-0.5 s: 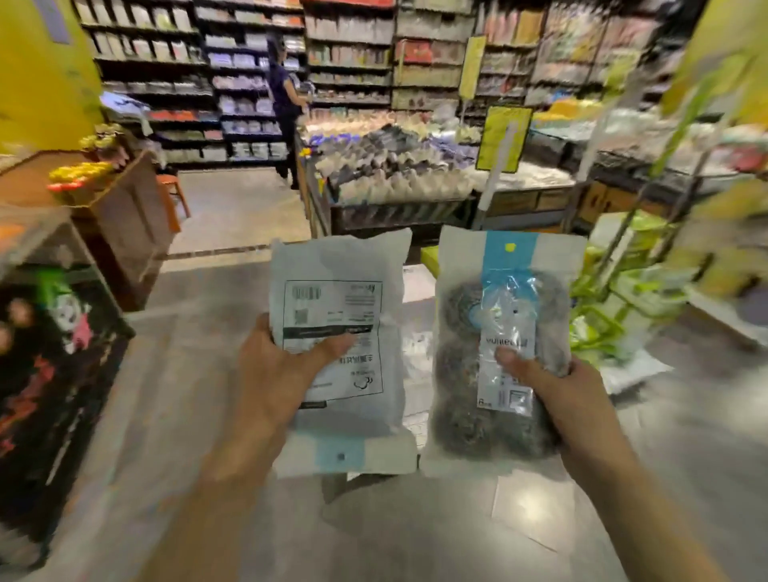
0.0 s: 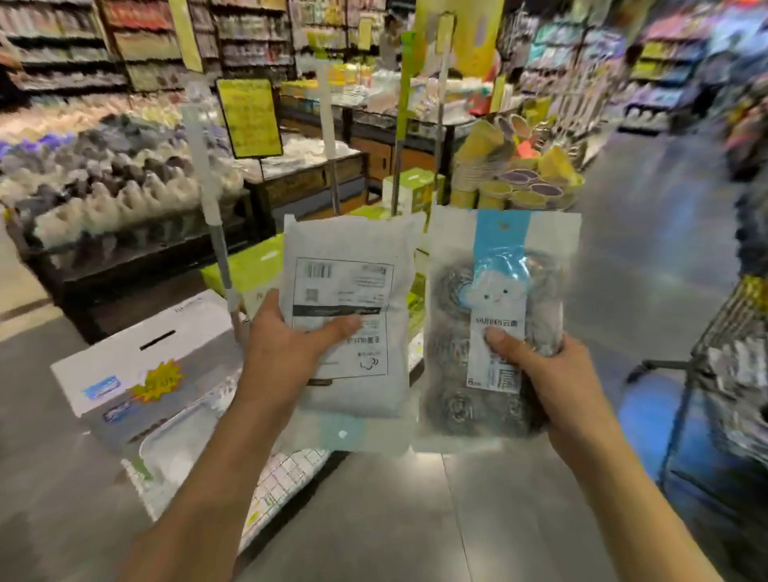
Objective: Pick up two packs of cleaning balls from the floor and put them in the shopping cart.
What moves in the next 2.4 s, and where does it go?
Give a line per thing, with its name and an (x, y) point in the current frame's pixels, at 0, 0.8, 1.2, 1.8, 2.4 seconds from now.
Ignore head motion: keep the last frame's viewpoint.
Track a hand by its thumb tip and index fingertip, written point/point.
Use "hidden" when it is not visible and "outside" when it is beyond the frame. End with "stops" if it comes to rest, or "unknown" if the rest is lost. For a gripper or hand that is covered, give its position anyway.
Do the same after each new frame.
white and blue pack of cleaning balls: (350, 332) (594, 238) (694, 231) outside outside
white and blue pack of cleaning balls: (494, 329) (699, 271) outside outside outside
left hand: (359, 322)/(325, 293) (606, 231)/(588, 219) (706, 225)/(690, 212) outside outside
right hand: (490, 339)/(493, 325) (696, 267)/(707, 269) outside outside outside

